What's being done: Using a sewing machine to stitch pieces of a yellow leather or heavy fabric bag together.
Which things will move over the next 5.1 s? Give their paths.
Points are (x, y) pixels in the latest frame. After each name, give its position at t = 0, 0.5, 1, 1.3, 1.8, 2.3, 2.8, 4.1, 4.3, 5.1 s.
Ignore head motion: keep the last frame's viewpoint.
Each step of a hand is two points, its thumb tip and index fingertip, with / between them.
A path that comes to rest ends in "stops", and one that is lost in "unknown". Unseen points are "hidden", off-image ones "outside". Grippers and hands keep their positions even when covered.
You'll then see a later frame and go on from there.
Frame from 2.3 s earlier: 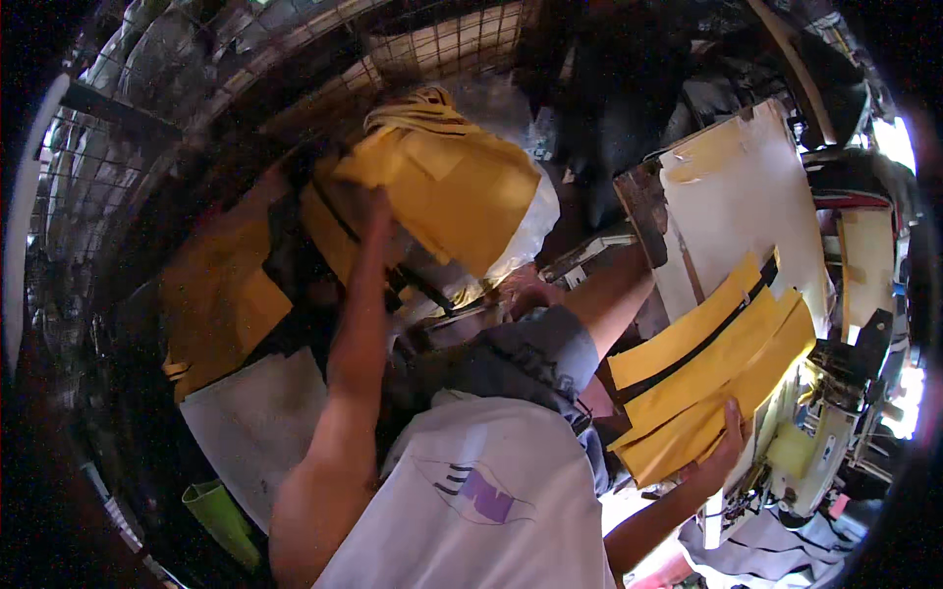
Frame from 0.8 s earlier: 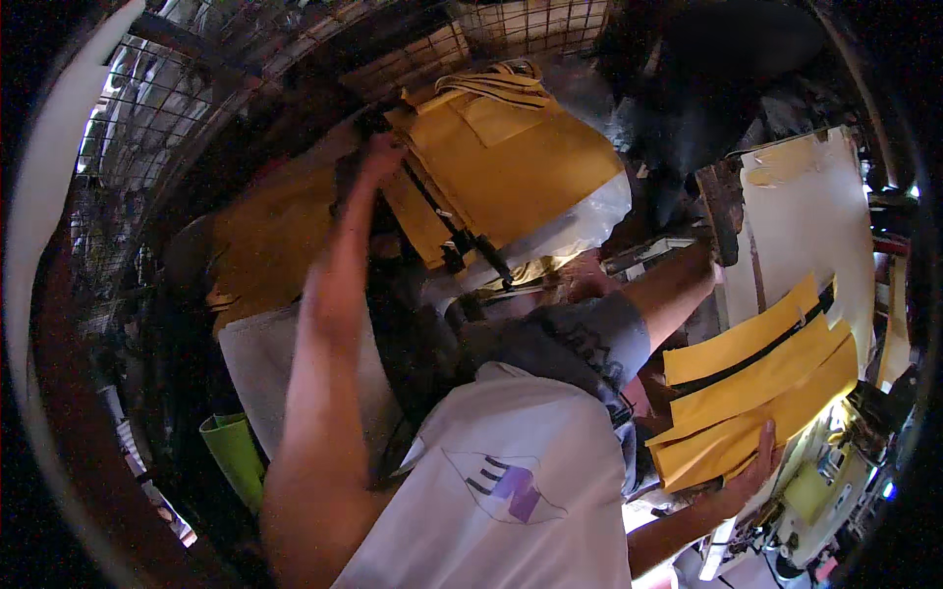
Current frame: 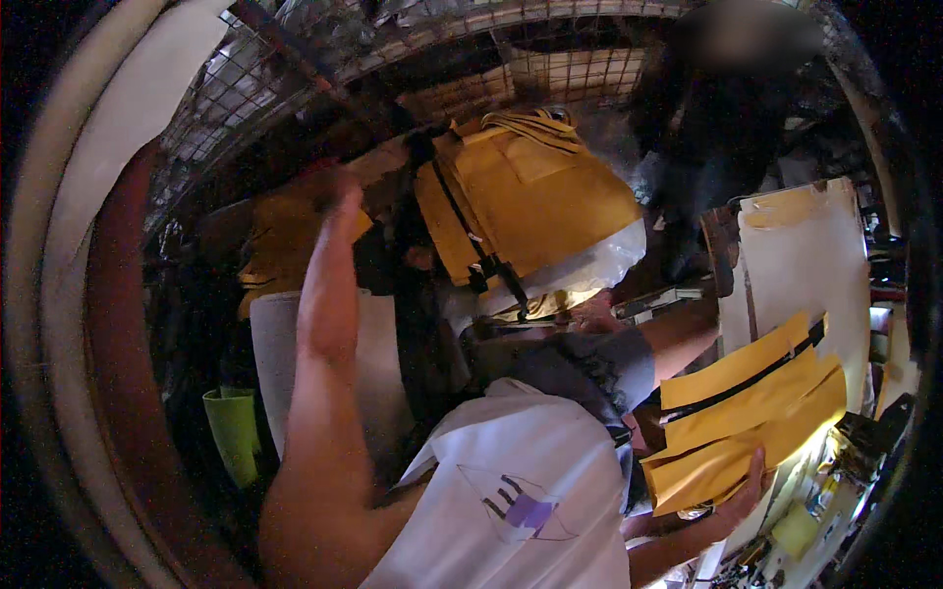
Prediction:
yellow bag piece with black zipper: (748, 412) (793, 441) (709, 530) (703, 530) (706, 530) (708, 530) (695, 559) (717, 548) (723, 500) (717, 488)
yellow pocket panel with striped strap: (290, 236) (648, 113) (791, 318) (787, 311) (787, 319) (784, 324) (814, 377) (748, 433) (750, 377) (746, 389)
left hand: (343, 182)/(338, 185) (753, 429)/(756, 407) (772, 385)/(779, 368) (789, 338)/(801, 324) (730, 266)/(771, 253) (721, 269)/(759, 292) unknown
right hand: (744, 478)/(759, 453) (771, 485)/(794, 476) (687, 552)/(705, 554) (678, 555)/(698, 560) (680, 557)/(706, 557) (682, 560)/(708, 559) (663, 579)/(682, 578) (707, 561)/(724, 554) (717, 529)/(731, 518) (695, 513)/(704, 524)

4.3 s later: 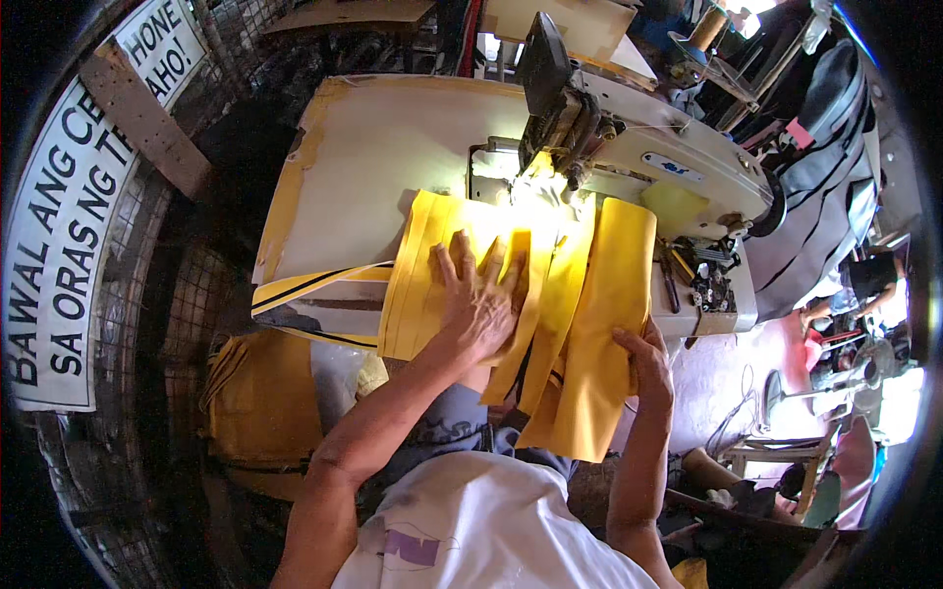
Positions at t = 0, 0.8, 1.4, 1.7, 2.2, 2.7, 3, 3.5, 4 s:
yellow bag piece with black zipper: (585, 321) (575, 320) (664, 321) (660, 316) (607, 323) (609, 333) (610, 332) (592, 334) (589, 313)
yellow pocket panel with striped strap: (449, 277) (455, 289) (455, 289) (551, 294) (534, 294) (521, 284) (506, 272) (493, 267) (492, 262)
left hand: (507, 298)/(517, 254) (254, 300)/(256, 265) (396, 313)/(402, 259) (538, 289)/(533, 249) (530, 284)/(524, 244) (543, 298)/(551, 262) (568, 291)/(572, 259) (520, 298)/(526, 277) (516, 308)/(525, 282)
right hand: (617, 333)/(617, 305) (593, 353)/(623, 329) (684, 328)/(708, 290) (697, 335)/(718, 293) (639, 334)/(646, 297) (643, 342)/(651, 308) (642, 342)/(648, 308) (636, 348)/(650, 314) (649, 332)/(674, 289)

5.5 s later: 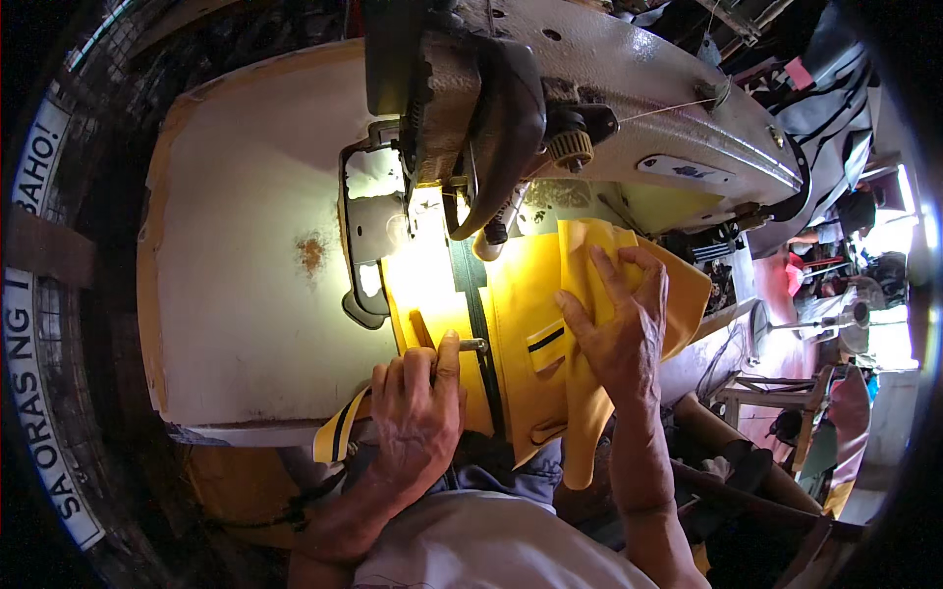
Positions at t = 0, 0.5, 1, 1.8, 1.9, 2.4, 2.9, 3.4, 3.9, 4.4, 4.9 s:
yellow bag piece with black zipper: (545, 339) (546, 336) (556, 336) (573, 323) (571, 322) (567, 336) (566, 346) (564, 355) (567, 365) (563, 349) (560, 332)
yellow pocket panel with striped strap: (408, 317) (410, 315) (416, 316) (412, 313) (411, 313) (413, 318) (422, 345) (424, 377) (444, 381) (441, 353) (440, 356)
left hand: (443, 384)/(451, 336) (453, 375)/(462, 334) (482, 367)/(465, 327) (476, 369)/(467, 325) (474, 370)/(467, 325) (455, 363)/(464, 319) (425, 442)/(411, 413) (443, 465)/(437, 446) (453, 434)/(428, 393) (473, 406)/(469, 359) (424, 359)/(449, 314)
right hand: (567, 303)/(601, 253) (570, 304)/(604, 254) (582, 305)/(615, 255) (508, 346)/(514, 283) (508, 345)/(514, 282) (506, 338)/(493, 290) (493, 340)/(485, 296) (484, 342)/(474, 302) (480, 336)/(467, 291) (478, 334)/(464, 293) (478, 348)/(464, 308)

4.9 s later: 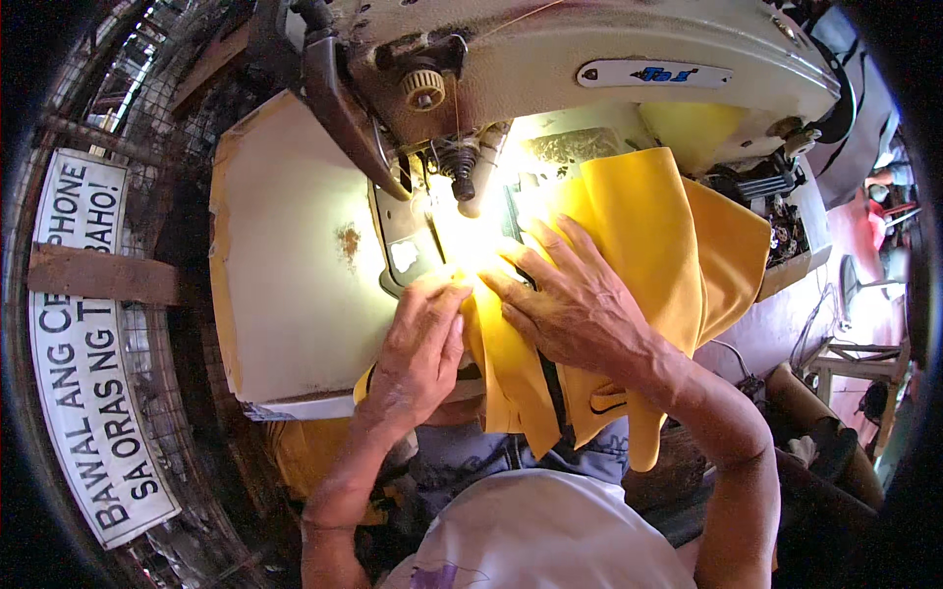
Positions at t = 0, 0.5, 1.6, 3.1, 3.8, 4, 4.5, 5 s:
yellow bag piece with black zipper: (597, 292) (603, 293) (591, 269) (590, 288) (600, 278) (602, 276) (587, 289) (597, 287)
yellow pocket panel with striped strap: (471, 324) (470, 325) (466, 328) (463, 327) (465, 321) (463, 314) (454, 312) (461, 305)
left hand: (458, 328)/(473, 281) (466, 308)/(457, 252) (448, 292)/(443, 244) (455, 285)/(431, 221) (450, 277)/(427, 221) (437, 275)/(422, 208) (435, 274)/(431, 226) (430, 259)/(426, 229)
right hand: (513, 314)/(494, 275) (514, 315)/(493, 274) (493, 292)/(470, 253) (499, 290)/(469, 250) (503, 286)/(471, 247) (497, 276)/(459, 235) (493, 272)/(462, 233) (488, 260)/(464, 228)

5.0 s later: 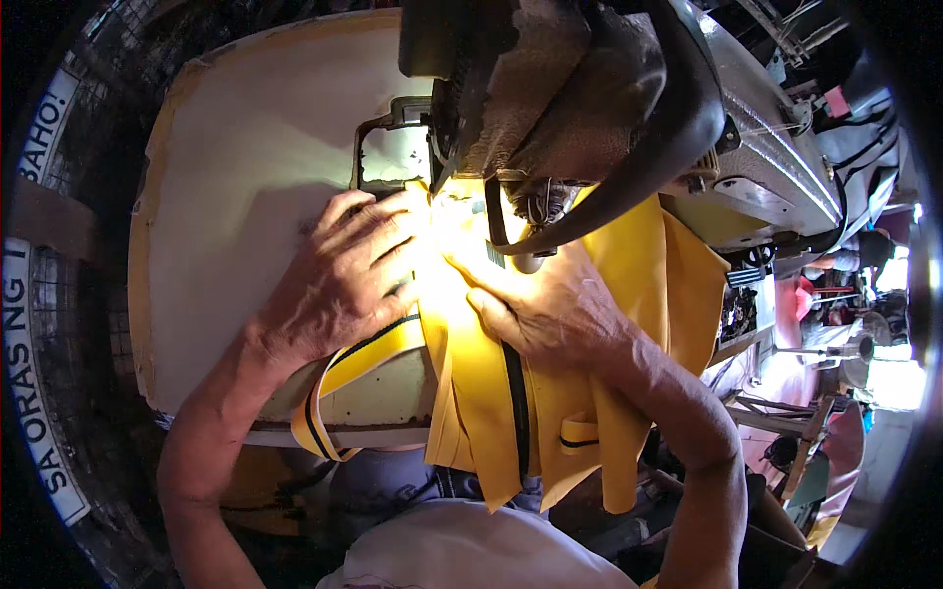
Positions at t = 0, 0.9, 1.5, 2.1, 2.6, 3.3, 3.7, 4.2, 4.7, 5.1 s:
yellow bag piece with black zipper: (575, 339) (572, 336) (565, 341) (568, 342) (565, 340) (568, 349) (564, 354) (562, 356) (573, 365) (604, 354)
yellow pocket panel with striped strap: (435, 339) (434, 343) (432, 344) (437, 393) (438, 427) (455, 452) (449, 448) (451, 452) (465, 463) (535, 468)
black sewing machine handwheel: (832, 228) (829, 208) (826, 211) (829, 234) stops
left hand: (413, 282)/(417, 246) (413, 261)/(414, 234) (417, 261)/(423, 230) (354, 456)/(346, 411) (441, 457)/(415, 422) (463, 486)/(456, 451) (460, 487)/(474, 456) (468, 491)/(477, 460) (508, 494)/(501, 475) (605, 499)/(606, 471)
right hand: (482, 297)/(459, 254) (845, 156)/(844, 140) (817, 249)/(824, 230) (570, 491)/(597, 468) (508, 473)/(510, 441) (542, 472)/(538, 450) (509, 488)/(503, 456) (518, 488)/(503, 457) (476, 554)/(456, 550) (240, 392)/(231, 315)

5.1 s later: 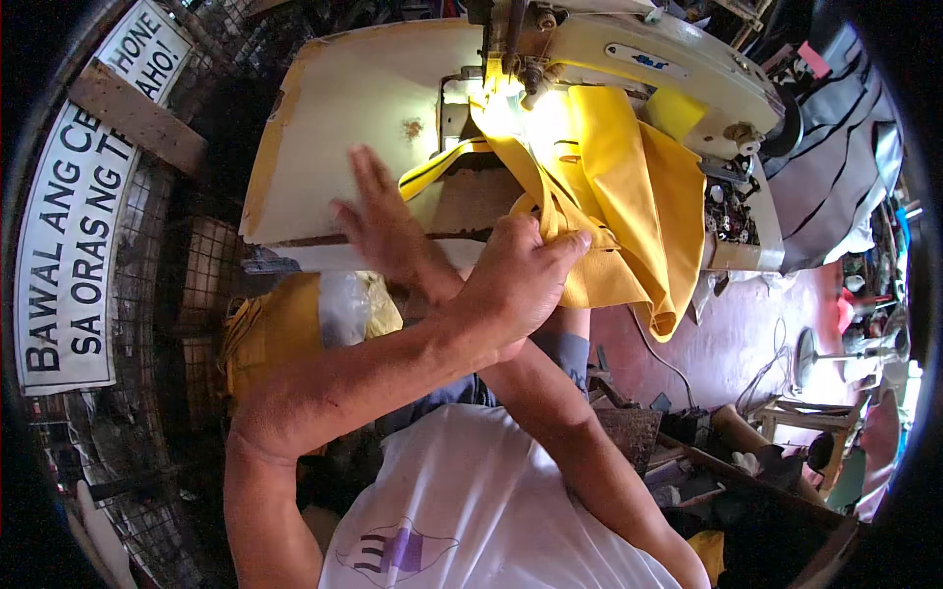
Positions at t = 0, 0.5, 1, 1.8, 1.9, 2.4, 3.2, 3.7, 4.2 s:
yellow bag piece with black zipper: (597, 191) (593, 210) (577, 218) (578, 215) (579, 218) (576, 231) (572, 229) (579, 225) (580, 212)
yellow pocket panel with striped strap: (538, 199) (544, 332) (531, 341) (500, 336) (501, 336) (496, 339) (501, 336) (512, 328) (513, 322)
left hand: (593, 230)/(597, 233) (521, 303)/(534, 301) (512, 319)/(522, 317) (492, 247)/(470, 198) (489, 242)/(473, 201) (470, 239)/(469, 226) (473, 245)/(469, 230) (495, 247)/(485, 214) (483, 200)/(481, 184)
right hand: (341, 207)/(355, 150) (578, 285)/(580, 233) (591, 465)/(560, 441) (512, 251)/(512, 229) (512, 248)/(514, 231) (507, 250)/(504, 224) (507, 248)/(504, 222) (514, 256)/(511, 222) (519, 257)/(501, 220)

